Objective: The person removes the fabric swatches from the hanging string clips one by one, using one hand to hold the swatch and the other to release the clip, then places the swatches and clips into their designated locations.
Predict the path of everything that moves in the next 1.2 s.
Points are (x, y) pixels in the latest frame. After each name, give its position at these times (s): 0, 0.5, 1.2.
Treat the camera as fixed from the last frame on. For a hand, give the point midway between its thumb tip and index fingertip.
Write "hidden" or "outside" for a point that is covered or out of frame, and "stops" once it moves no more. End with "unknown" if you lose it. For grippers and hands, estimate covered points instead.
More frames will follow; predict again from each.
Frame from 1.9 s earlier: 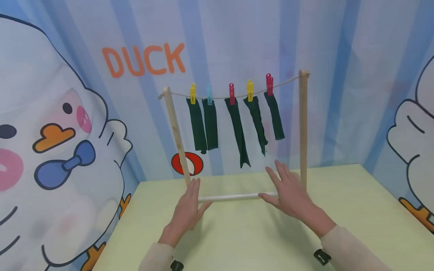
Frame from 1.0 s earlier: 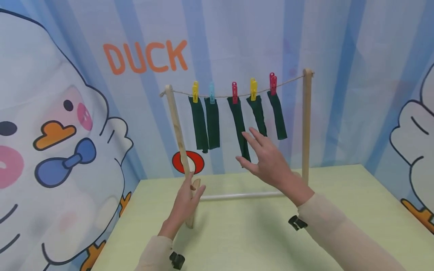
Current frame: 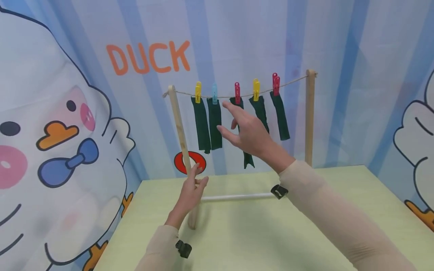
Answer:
left hand: (205, 168) (206, 159) (209, 143)
right hand: (219, 118) (210, 102) (199, 85)

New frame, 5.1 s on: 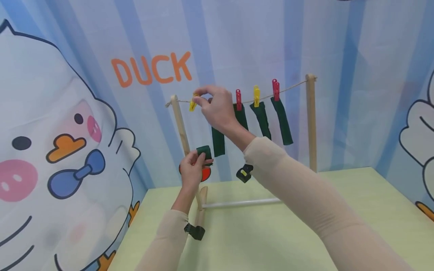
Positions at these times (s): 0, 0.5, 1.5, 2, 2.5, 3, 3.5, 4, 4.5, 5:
dark green fabric strip: (204, 152) (205, 163) (216, 197) (219, 214) (220, 233) (219, 239) (217, 242) stops
yellow clothespin: (193, 104) (216, 127) (289, 206) (323, 245) (328, 251) (333, 257) (332, 257) (332, 257) stops
left hand: (207, 151) (206, 160) (216, 192) (219, 207) (220, 226) (217, 240) (214, 239) (212, 238) (213, 236) (211, 224)
right hand: (195, 100) (218, 124) (280, 192) (310, 229) unknown

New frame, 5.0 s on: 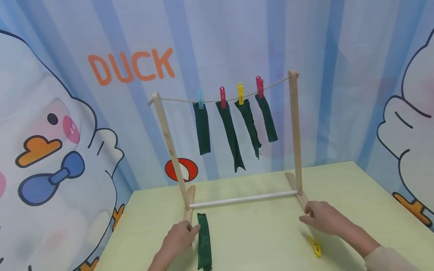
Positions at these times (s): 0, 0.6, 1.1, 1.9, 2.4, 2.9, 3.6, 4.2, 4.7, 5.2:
left hand: (199, 224) (199, 209) (201, 190) (199, 162) (199, 149) (201, 142) (199, 136) (201, 133) (202, 132) (206, 133)
right hand: (295, 210) (276, 189) (258, 168) (242, 146) (230, 136) (218, 123) (207, 111) (202, 101) (201, 97) (200, 95)

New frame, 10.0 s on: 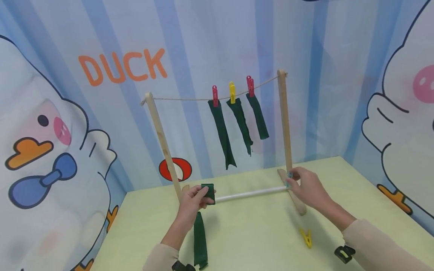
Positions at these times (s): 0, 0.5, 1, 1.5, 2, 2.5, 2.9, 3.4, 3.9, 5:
dark green fabric strip: (209, 192) (210, 200) (211, 205) (215, 214) (216, 224) (215, 231) (214, 237) stops
light blue clothespin: (289, 180) (300, 208) (313, 225) (318, 234) (320, 239) (321, 241) (322, 241) (320, 242) stops
left hand: (210, 184) (210, 189) (210, 192) (211, 199) (212, 208) (212, 213) (212, 221) stops
right hand: (281, 173) (291, 195) (300, 209) (305, 217) (306, 220) stops

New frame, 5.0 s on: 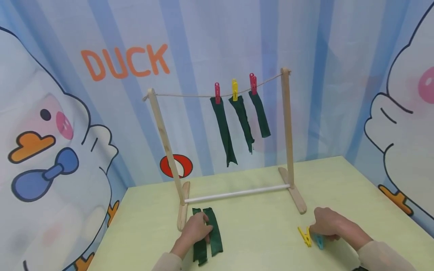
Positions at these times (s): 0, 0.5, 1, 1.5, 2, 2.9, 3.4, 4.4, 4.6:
left hand: (211, 217) (212, 216) (211, 214) (208, 202) (210, 188) (211, 164) (218, 152) (222, 139) (221, 138)
right hand: (306, 220) (306, 220) (305, 218) (297, 200) (274, 172) (243, 142) (230, 126) (219, 103) (217, 100)

